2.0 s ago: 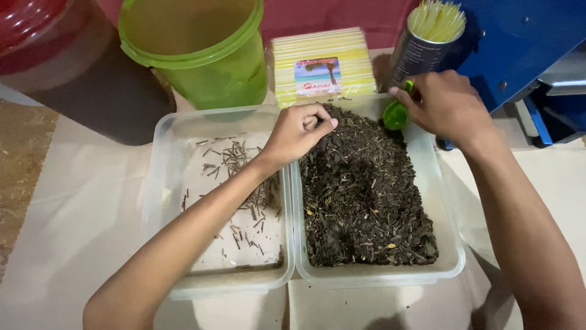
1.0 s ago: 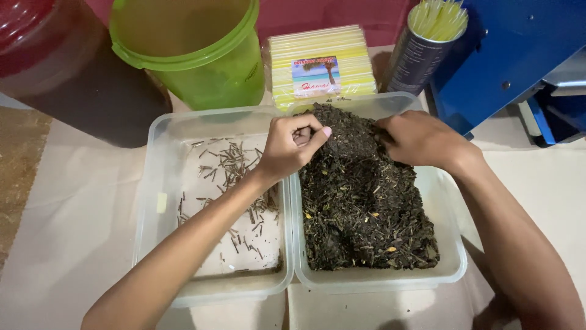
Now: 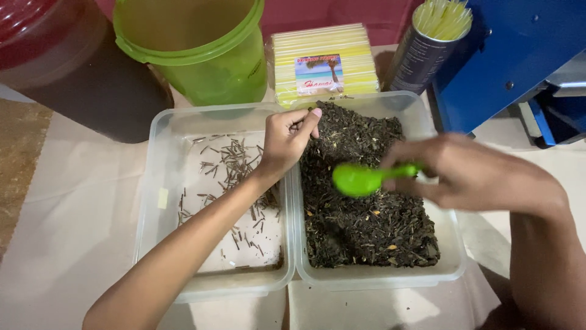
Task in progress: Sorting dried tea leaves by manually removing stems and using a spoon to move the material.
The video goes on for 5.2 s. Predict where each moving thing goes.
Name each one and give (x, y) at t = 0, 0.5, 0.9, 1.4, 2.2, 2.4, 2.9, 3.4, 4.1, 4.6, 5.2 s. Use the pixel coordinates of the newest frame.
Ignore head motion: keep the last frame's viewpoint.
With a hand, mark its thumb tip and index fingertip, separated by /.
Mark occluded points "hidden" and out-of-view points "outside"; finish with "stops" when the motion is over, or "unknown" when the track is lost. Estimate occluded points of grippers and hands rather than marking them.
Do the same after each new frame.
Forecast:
green plastic spoon: (369, 178) (340, 222) (343, 187) (406, 210) (358, 191) (349, 172) (357, 137) (356, 115) (396, 110) (401, 120) (387, 102)
left hand: (319, 111)/(317, 140) (316, 108)/(320, 137) (296, 98)/(313, 130) (307, 107)/(316, 138) (313, 107)/(316, 140) (313, 107)/(317, 140) (310, 107)/(308, 138) (312, 104)/(315, 141) stops
right hand: (391, 190)/(380, 181) (360, 223)/(344, 220) (365, 189)/(347, 181) (416, 207)/(412, 212) (366, 189)/(361, 189) (362, 172)/(359, 175) (367, 126)/(366, 123) (373, 123)/(365, 118) (412, 105)/(412, 97) (401, 105)/(413, 83) (346, 170)/(341, 161)

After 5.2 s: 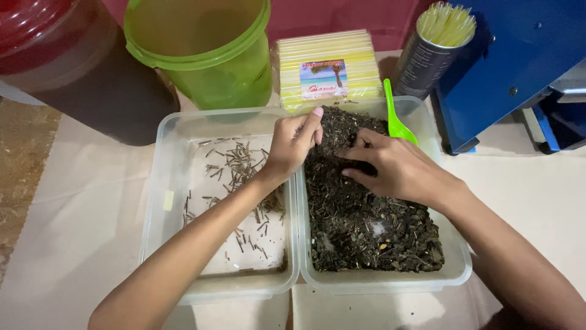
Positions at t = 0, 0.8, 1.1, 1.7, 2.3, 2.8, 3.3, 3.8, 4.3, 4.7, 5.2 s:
left hand: (321, 110)/(321, 145) (341, 148)/(349, 135) (341, 136)/(348, 132) (338, 134)/(346, 132) (344, 136)/(349, 135) (342, 136)/(345, 132) (339, 139)/(341, 134) (341, 139)/(344, 135) (340, 143)/(343, 140) (341, 144)/(345, 141) (342, 148)/(346, 147)
right hand: (350, 173)/(345, 164) (355, 144)/(346, 142) (367, 132)/(358, 126) (358, 141)/(359, 136) (357, 143)/(356, 139) (355, 141)/(355, 138) (357, 142)/(355, 139) (355, 143)/(353, 140) (354, 143)/(352, 139) (354, 145)/(350, 141) (356, 150)/(354, 148)

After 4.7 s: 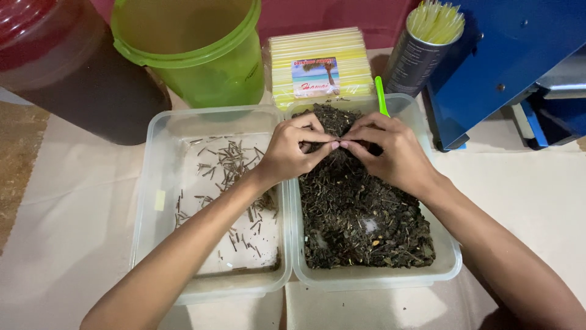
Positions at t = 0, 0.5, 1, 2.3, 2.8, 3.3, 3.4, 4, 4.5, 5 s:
left hand: (332, 142)/(337, 139) (334, 146)/(338, 145) (331, 139)/(333, 138) (328, 136)/(330, 135) (330, 136)/(334, 133) (333, 132)/(333, 126) (333, 135)/(335, 128) (335, 138)/(337, 127) (335, 138)/(338, 128) (336, 142)/(340, 135)
right hand: (345, 142)/(341, 139) (348, 148)/(346, 145) (353, 134)/(350, 129) (370, 152)/(374, 150) (356, 137)/(348, 121) (346, 145)/(342, 140) (346, 145)/(342, 142) (347, 144)/(343, 143) (348, 143)/(345, 136) (344, 145)/(339, 142)

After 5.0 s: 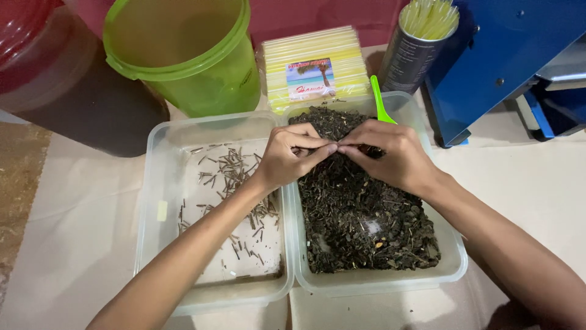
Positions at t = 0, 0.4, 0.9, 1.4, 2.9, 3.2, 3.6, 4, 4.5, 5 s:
left hand: (333, 146)/(337, 139) (331, 144)/(335, 134) (334, 147)/(338, 140) (332, 153)/(336, 145) (338, 160)/(340, 140) (335, 157)/(338, 144) (331, 152)/(335, 143) (322, 140)/(326, 135) (314, 164)/(315, 161) (253, 180)/(256, 167)
right hand: (341, 149)/(335, 146) (342, 144)/(336, 143) (343, 146)/(337, 145) (342, 151)/(336, 151) (341, 155)/(337, 165) (341, 156)/(340, 168) (338, 156)/(341, 164) (339, 151)/(332, 152) (321, 155)/(313, 151) (264, 181)/(255, 181)

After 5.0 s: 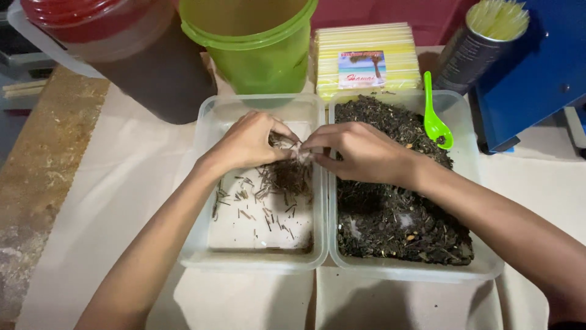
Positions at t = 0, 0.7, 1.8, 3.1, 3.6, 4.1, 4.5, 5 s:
green plastic spoon: (433, 122) (425, 126) (439, 106) (408, 123) (441, 134) (423, 144) (416, 144) (422, 199)
left hand: (296, 155)/(298, 145) (338, 139)/(341, 126) (367, 117)/(372, 117) (368, 111)/(373, 104) (371, 114)/(373, 106) (364, 111)/(368, 106) stops
right hand: (311, 156)/(301, 156) (416, 103)/(425, 104) (440, 96)/(442, 98) (401, 129)/(398, 122) (445, 129)/(437, 119) (409, 149)/(394, 142) (418, 115)/(406, 100) (439, 194)/(424, 184)

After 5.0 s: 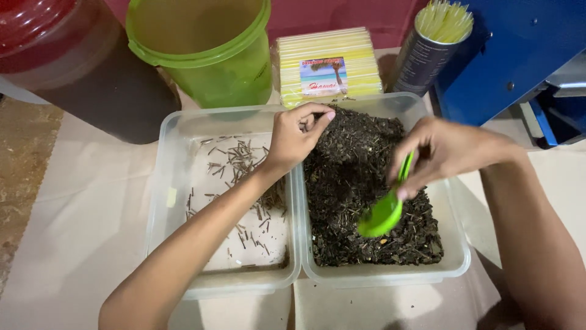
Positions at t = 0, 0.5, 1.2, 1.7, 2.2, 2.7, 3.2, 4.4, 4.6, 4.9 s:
green plastic spoon: (389, 206) (379, 253) (353, 189) (371, 130) (351, 130) (348, 101) (351, 128) (411, 113) (401, 122) (395, 112)
left hand: (333, 118)/(334, 112) (330, 119)/(335, 114) (326, 109)/(329, 107) (320, 105)/(319, 106) (318, 103)/(321, 103) (318, 104)/(321, 102) (319, 106)/(323, 106) (333, 121)/(335, 118) stops
right hand: (407, 199)/(393, 189) (389, 250)/(381, 227) (363, 196)/(354, 191) (378, 133)/(378, 117) (360, 130)/(345, 123) (360, 117)/(344, 90) (365, 135)/(344, 121) (423, 105)/(421, 98) (401, 112)/(410, 112) (396, 102)/(395, 77)

